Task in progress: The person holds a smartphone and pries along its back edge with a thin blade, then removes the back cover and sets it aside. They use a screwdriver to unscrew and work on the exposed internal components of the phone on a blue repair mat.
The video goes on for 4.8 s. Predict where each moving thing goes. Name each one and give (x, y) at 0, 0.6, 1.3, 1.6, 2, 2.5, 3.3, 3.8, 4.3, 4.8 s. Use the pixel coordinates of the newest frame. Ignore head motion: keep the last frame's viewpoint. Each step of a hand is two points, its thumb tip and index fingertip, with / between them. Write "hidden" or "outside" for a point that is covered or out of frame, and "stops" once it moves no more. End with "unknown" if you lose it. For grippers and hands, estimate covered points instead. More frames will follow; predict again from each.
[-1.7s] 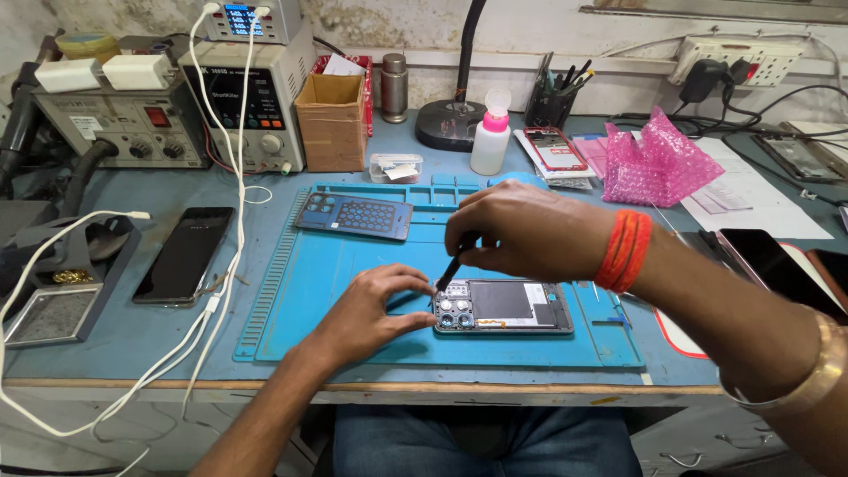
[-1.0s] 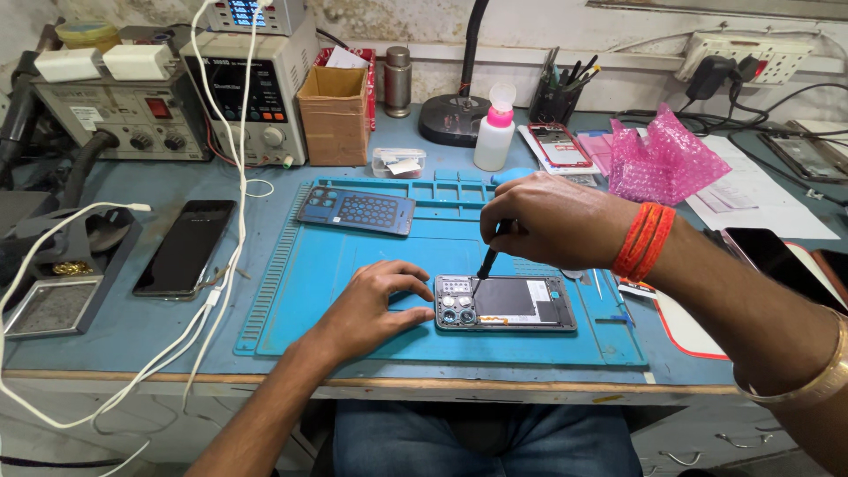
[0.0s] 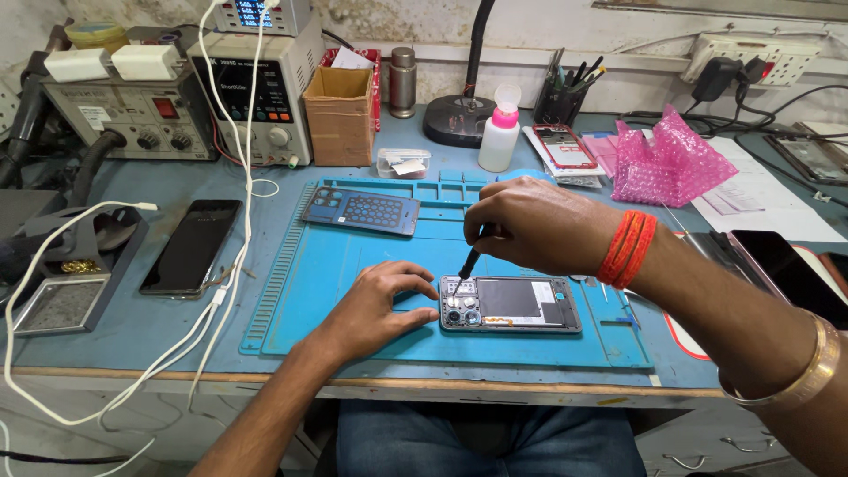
left hand: (436, 318)/(432, 304) (436, 318)/(432, 304) (435, 317)/(431, 304) (435, 317)/(431, 304) (435, 317)/(431, 302) (434, 318)/(431, 304) (434, 317)/(432, 304) (435, 316)/(433, 302) (432, 309)/(440, 291) (419, 304)/(445, 290)
right hand: (482, 248)/(476, 243) (476, 247)/(478, 241) (474, 248)/(477, 243) (468, 251)/(476, 247) (460, 259)/(464, 255) (464, 258)/(475, 242) (461, 259)/(468, 252) (466, 256)/(466, 249) stops

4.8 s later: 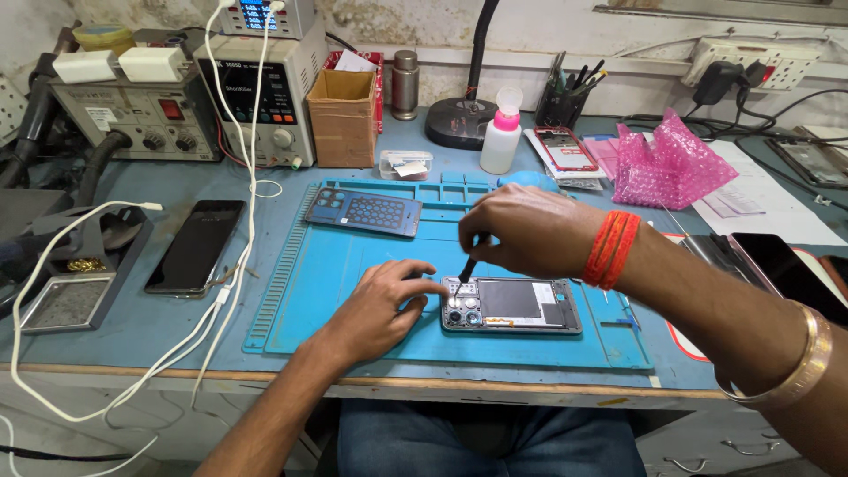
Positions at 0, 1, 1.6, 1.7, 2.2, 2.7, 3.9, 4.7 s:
black precision screwdriver: (469, 266) (458, 265) (465, 263) (465, 263) (466, 250) (463, 251) (464, 246) (459, 243)
left hand: (420, 305)/(446, 291) (434, 315)/(426, 310) stops
right hand: (471, 256)/(473, 251) (465, 253)/(465, 250) (470, 252)/(471, 250) (469, 251)/(471, 249) (467, 238)/(475, 236) (468, 236)/(475, 237) (463, 237)/(476, 231) (457, 243)/(465, 232)

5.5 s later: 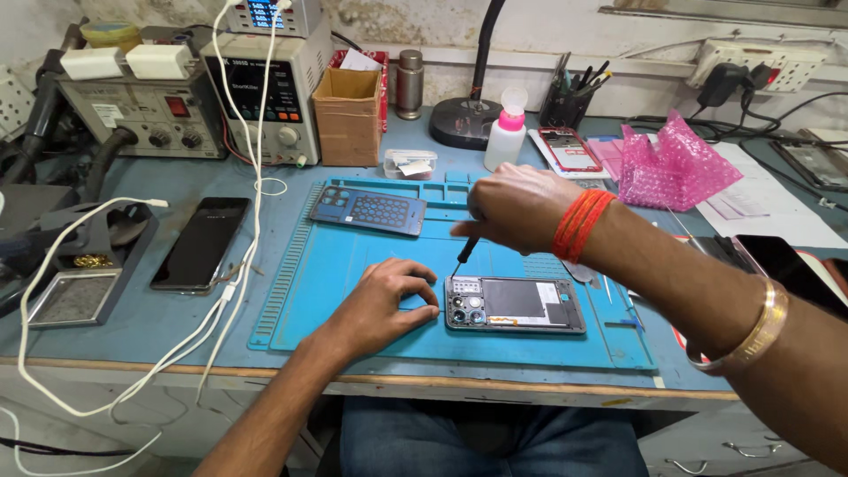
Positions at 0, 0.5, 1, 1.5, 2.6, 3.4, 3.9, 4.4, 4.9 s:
black precision screwdriver: (469, 245) (467, 246) (467, 247) (462, 247) (492, 246) stops
left hand: (433, 316)/(430, 311) (434, 316)/(430, 311) (433, 314)/(429, 310) (438, 310)/(431, 290) (427, 319)/(415, 314) stops
right hand: (465, 245)/(479, 231) (461, 240)/(465, 238) (473, 236)/(474, 235) (474, 240)/(466, 235) (496, 230)/(500, 234) (491, 227)/(507, 227) (493, 235)/(512, 231) (491, 242)/(498, 236) (482, 246)/(490, 225)

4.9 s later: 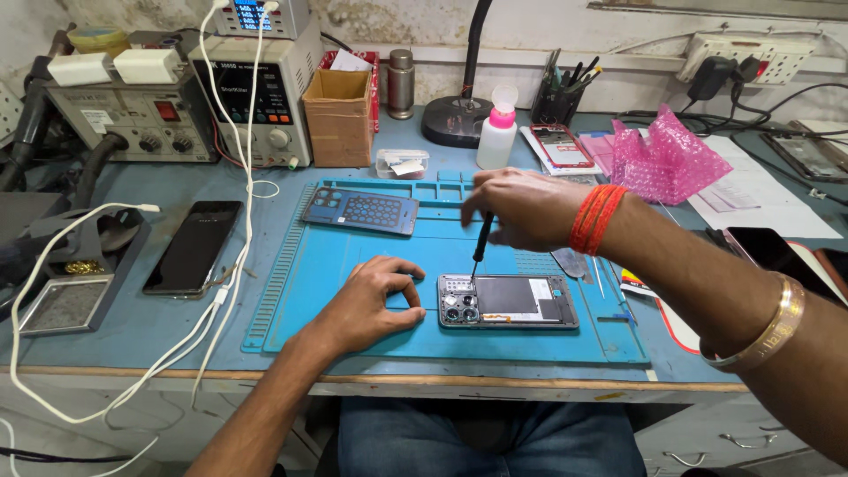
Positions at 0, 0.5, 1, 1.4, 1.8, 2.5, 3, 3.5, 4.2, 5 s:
black precision screwdriver: (482, 240) (486, 245) (488, 245) (484, 244) (483, 245) (484, 243) (482, 247) (483, 244) (494, 223) (545, 231)
left hand: (420, 318)/(409, 313) (420, 319)/(410, 313) (421, 317)/(410, 312) (420, 317)/(410, 312) (419, 318)/(409, 313) (415, 313)/(405, 310) (421, 297)/(418, 295) (435, 296)/(433, 285) (452, 293)/(452, 278) (458, 287)/(457, 282)
right hand: (476, 244)/(484, 223) (477, 240)/(489, 224) (477, 239)/(485, 228) (480, 235)/(499, 229) (488, 241)/(489, 226) (473, 235)/(487, 224) (478, 236)/(479, 229) (495, 234)/(490, 228) (509, 212)/(507, 205) (561, 237)/(560, 231)

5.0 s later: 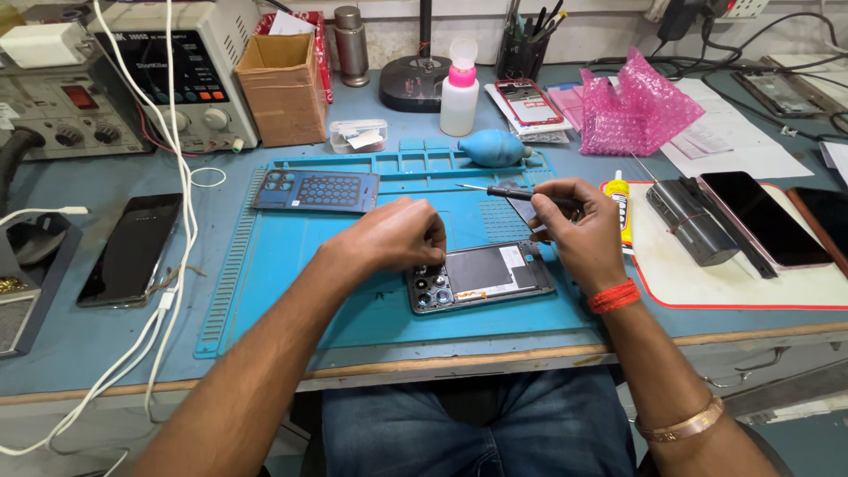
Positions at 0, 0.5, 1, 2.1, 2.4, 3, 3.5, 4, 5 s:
black precision screwdriver: (519, 195) (524, 193) (526, 195) (528, 199) (536, 195) (536, 191) (532, 198) (506, 227) (464, 243)
left hand: (434, 261)/(433, 256) (435, 259)/(431, 252) (397, 273)/(384, 267) (423, 321)/(408, 236) (424, 320)/(416, 243) (425, 318)/(421, 240) (425, 317)/(424, 234) (426, 317)/(417, 238) (426, 317)/(415, 240)
right hand: (536, 199)/(535, 193) (544, 197)/(543, 191) (546, 200)/(546, 194) (547, 203)/(546, 196) (553, 199)/(552, 193) (557, 196)/(557, 190) (549, 202)/(549, 196) (535, 225)/(529, 214) (465, 241)/(464, 226)

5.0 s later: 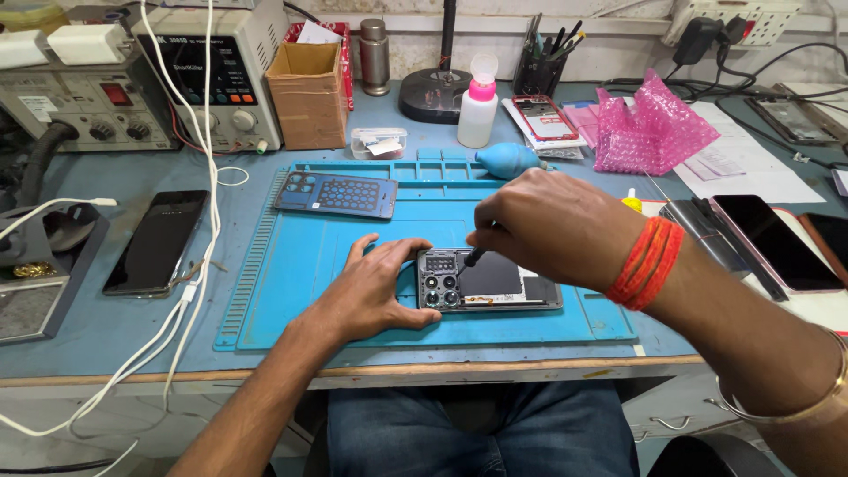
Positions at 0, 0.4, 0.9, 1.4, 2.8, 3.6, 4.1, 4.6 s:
black precision screwdriver: (477, 252) (478, 245) (479, 247) (503, 161) (494, 318) (560, 196) (575, 200) (568, 204)
smartphone with exposed internals: (489, 281) (489, 279) (491, 279) (486, 273) (438, 281) (484, 231) (499, 225) (494, 237)
left hand: (435, 324)/(427, 247) (434, 325)/(428, 248) (435, 324)/(428, 248) (430, 315)/(427, 231) (338, 254)/(361, 213) (390, 273)/(389, 235) (466, 355)/(439, 288) (403, 360)/(373, 289)
right hand: (479, 250)/(478, 235) (482, 250)/(477, 241) (493, 245)/(478, 236) (518, 178)/(510, 153) (494, 284)/(471, 273) (520, 239)/(518, 240) (541, 234)/(538, 237) (533, 242)/(527, 243)

